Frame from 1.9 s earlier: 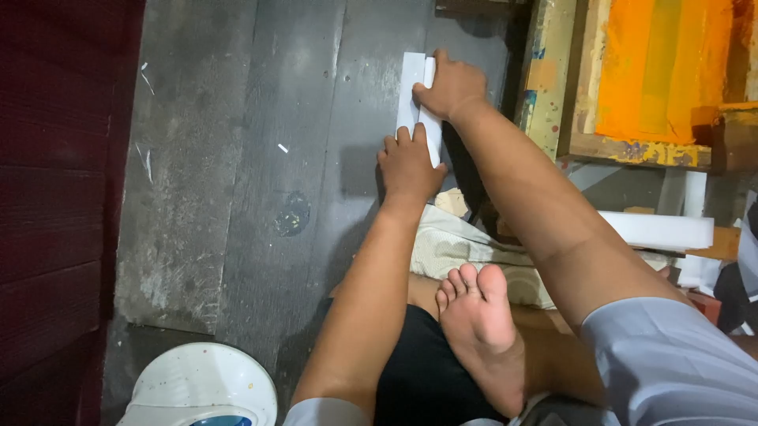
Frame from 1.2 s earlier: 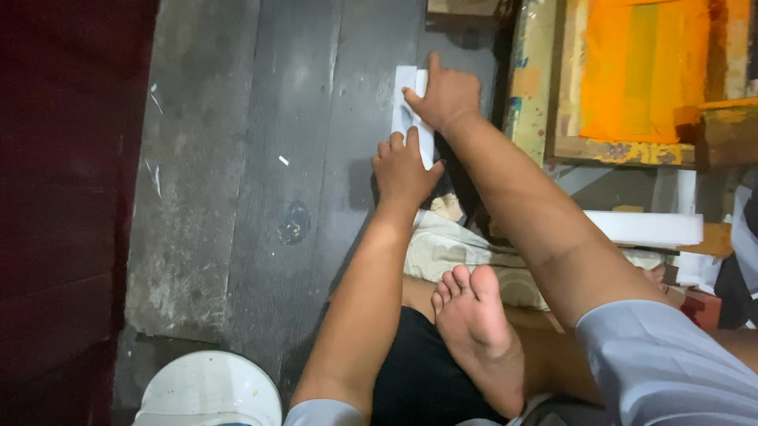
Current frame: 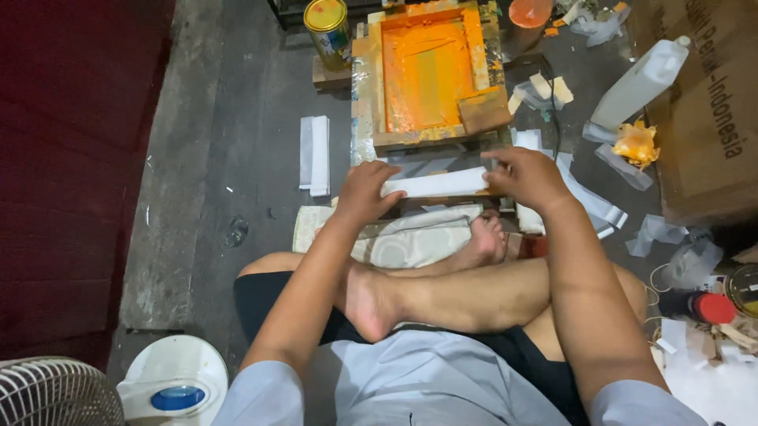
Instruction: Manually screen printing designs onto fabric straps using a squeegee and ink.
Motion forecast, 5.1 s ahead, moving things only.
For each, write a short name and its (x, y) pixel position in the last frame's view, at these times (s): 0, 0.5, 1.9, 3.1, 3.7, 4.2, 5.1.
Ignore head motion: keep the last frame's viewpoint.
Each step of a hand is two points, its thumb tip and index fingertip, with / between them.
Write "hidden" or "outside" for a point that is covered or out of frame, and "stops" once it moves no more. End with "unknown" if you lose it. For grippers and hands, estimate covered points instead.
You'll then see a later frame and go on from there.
translucent white fabric strap: (436, 182) (434, 187) (436, 156) (458, 175) (437, 166) (429, 157) (425, 152)
left hand: (403, 195)/(400, 170) (393, 206)/(390, 185) (391, 183)/(385, 158) (401, 190)/(394, 180) (386, 182)/(381, 174) (381, 178)/(375, 170) (371, 164)/(376, 157)
right hand: (494, 176)/(486, 157) (483, 197)/(480, 174) (493, 147)/(490, 135) (414, 186)/(412, 176) (439, 156)/(442, 166) (478, 139)/(479, 132) (485, 146)/(483, 137)

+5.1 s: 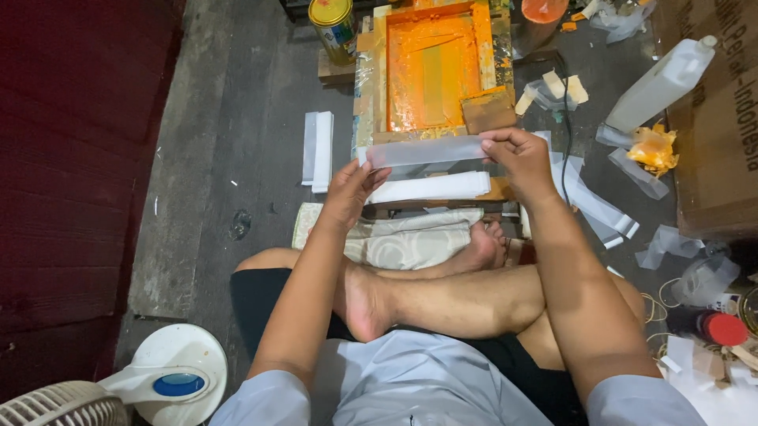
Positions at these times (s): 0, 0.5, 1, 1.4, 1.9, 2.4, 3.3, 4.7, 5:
translucent white fabric strap: (424, 151) (380, 162) (383, 171) (392, 160) (422, 150) (430, 149) (433, 150) (388, 163) (401, 174)
left hand: (368, 164)/(374, 157) (391, 165)/(396, 150) (416, 169)/(418, 160) (389, 160)/(394, 151) (370, 155)/(378, 154) (376, 159)/(378, 153) (374, 166)/(374, 160) (397, 164)/(398, 145) (411, 176)/(416, 157)
right hand: (486, 145)/(485, 136) (436, 162)/(436, 151) (421, 175)/(420, 162) (448, 161)/(448, 149) (479, 147)/(478, 138) (487, 143)/(488, 134) (492, 136)/(489, 133) (439, 175)/(436, 159) (423, 188)/(419, 175)

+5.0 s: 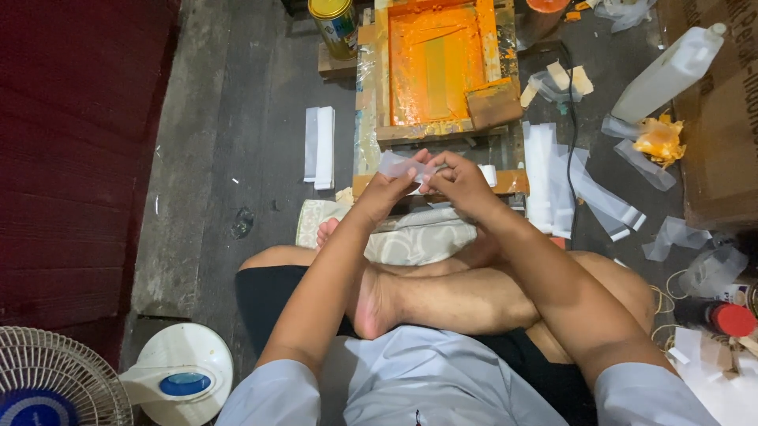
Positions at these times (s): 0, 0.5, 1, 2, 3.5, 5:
translucent white fabric strap: (405, 167) (392, 151) (408, 159) (433, 162) (430, 165) (430, 101)
wooden printing screen with orange ink: (437, 64) (437, 64) (437, 64) (437, 64) (436, 56) (423, 20)
wooden squeegee: (494, 104) (494, 104) (494, 104) (494, 104) (494, 104) (497, 26)
left hand: (415, 169)/(420, 149) (389, 151)/(397, 139) (402, 156)/(412, 142) (387, 175)/(382, 165) (405, 200)/(403, 192) (450, 161)/(440, 146)
right hand: (427, 181)/(423, 168) (453, 162)/(450, 151) (440, 168)/(440, 163) (492, 144)/(491, 135) (463, 127)/(468, 101) (463, 55)/(473, 25)

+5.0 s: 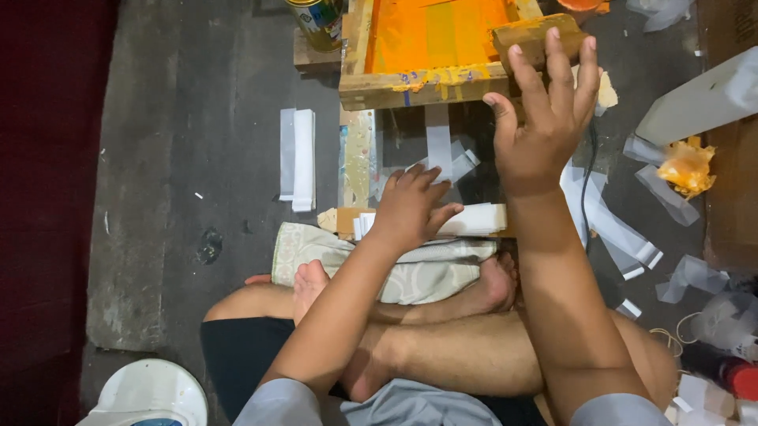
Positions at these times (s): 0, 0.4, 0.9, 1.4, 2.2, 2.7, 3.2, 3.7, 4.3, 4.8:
translucent white fabric strap: (438, 137) (435, 134) (438, 134) (437, 135) (442, 167) hidden hidden hidden hidden hidden
wooden printing screen with orange ink: (436, 26) (432, 33) (434, 38) (433, 44) (443, 63) (446, 74) stops
wooden squeegee: (537, 41) (539, 44) (538, 47) (537, 53) (519, 106) (513, 145) (511, 151) (511, 149) (438, 57) (442, 114)
left hand: (458, 210)/(447, 185) (458, 203)/(441, 168) (458, 200)/(440, 167) (459, 199)/(439, 165) (380, 164)/(357, 133) (388, 176)/(370, 146) (388, 174)/(369, 145) (395, 164)/(370, 136) (394, 165)/(373, 139) (397, 159)/(370, 134)
right hand: (490, 87)/(509, 52) (493, 89)/(510, 54) (493, 94)/(510, 59) (493, 94)/(508, 62) (488, 151)/(504, 92) (482, 179)/(491, 129) (479, 189)/(489, 128) (507, 158)/(504, 150) (423, 54)/(427, 55) (436, 132)/(433, 120)

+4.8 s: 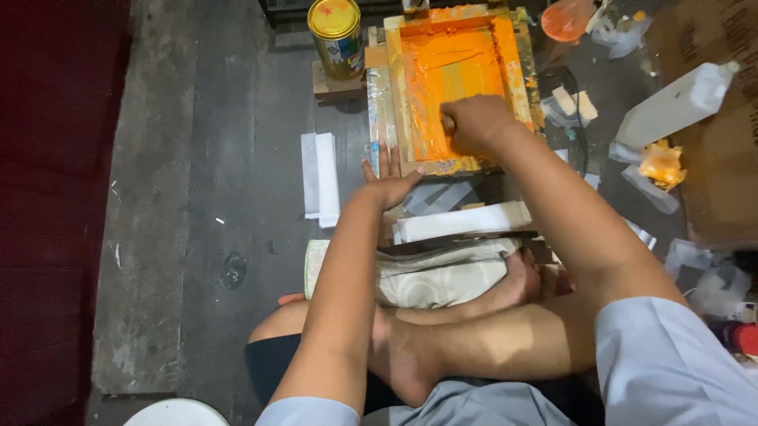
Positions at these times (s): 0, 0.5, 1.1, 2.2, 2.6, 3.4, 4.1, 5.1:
wooden squeegee: (467, 123) (479, 128) (453, 81) (469, 82) (465, 85) (471, 83) (477, 144) (474, 154)
right hand: (462, 139)/(457, 130) (466, 122)/(465, 128) (449, 102)/(444, 82) (458, 86)/(457, 91) (459, 103)/(455, 84) (469, 94)/(462, 84) (472, 155)/(465, 143) (474, 167)/(460, 153)

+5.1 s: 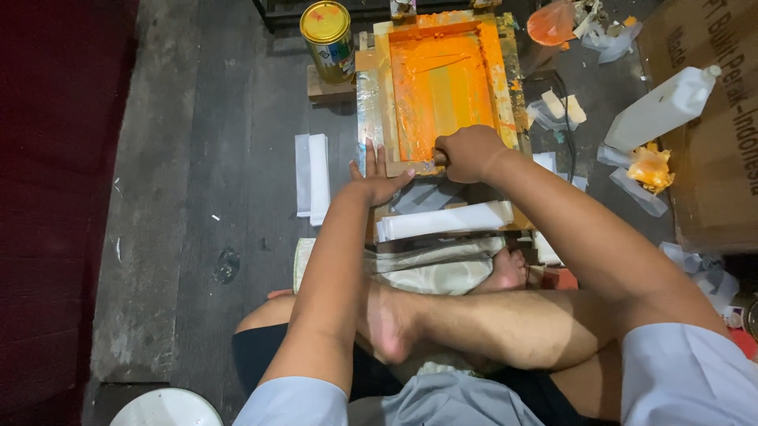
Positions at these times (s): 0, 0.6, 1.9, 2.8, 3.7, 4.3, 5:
wooden squeegee: (458, 154) (460, 134) (460, 142) (459, 145) (453, 114) (447, 137) (446, 82)
right hand: (458, 167)/(445, 154) (456, 136)/(451, 134) (450, 156)/(451, 146) (452, 156)/(447, 146) (447, 127)/(439, 105) (438, 153)/(434, 129) (437, 94)/(433, 84)

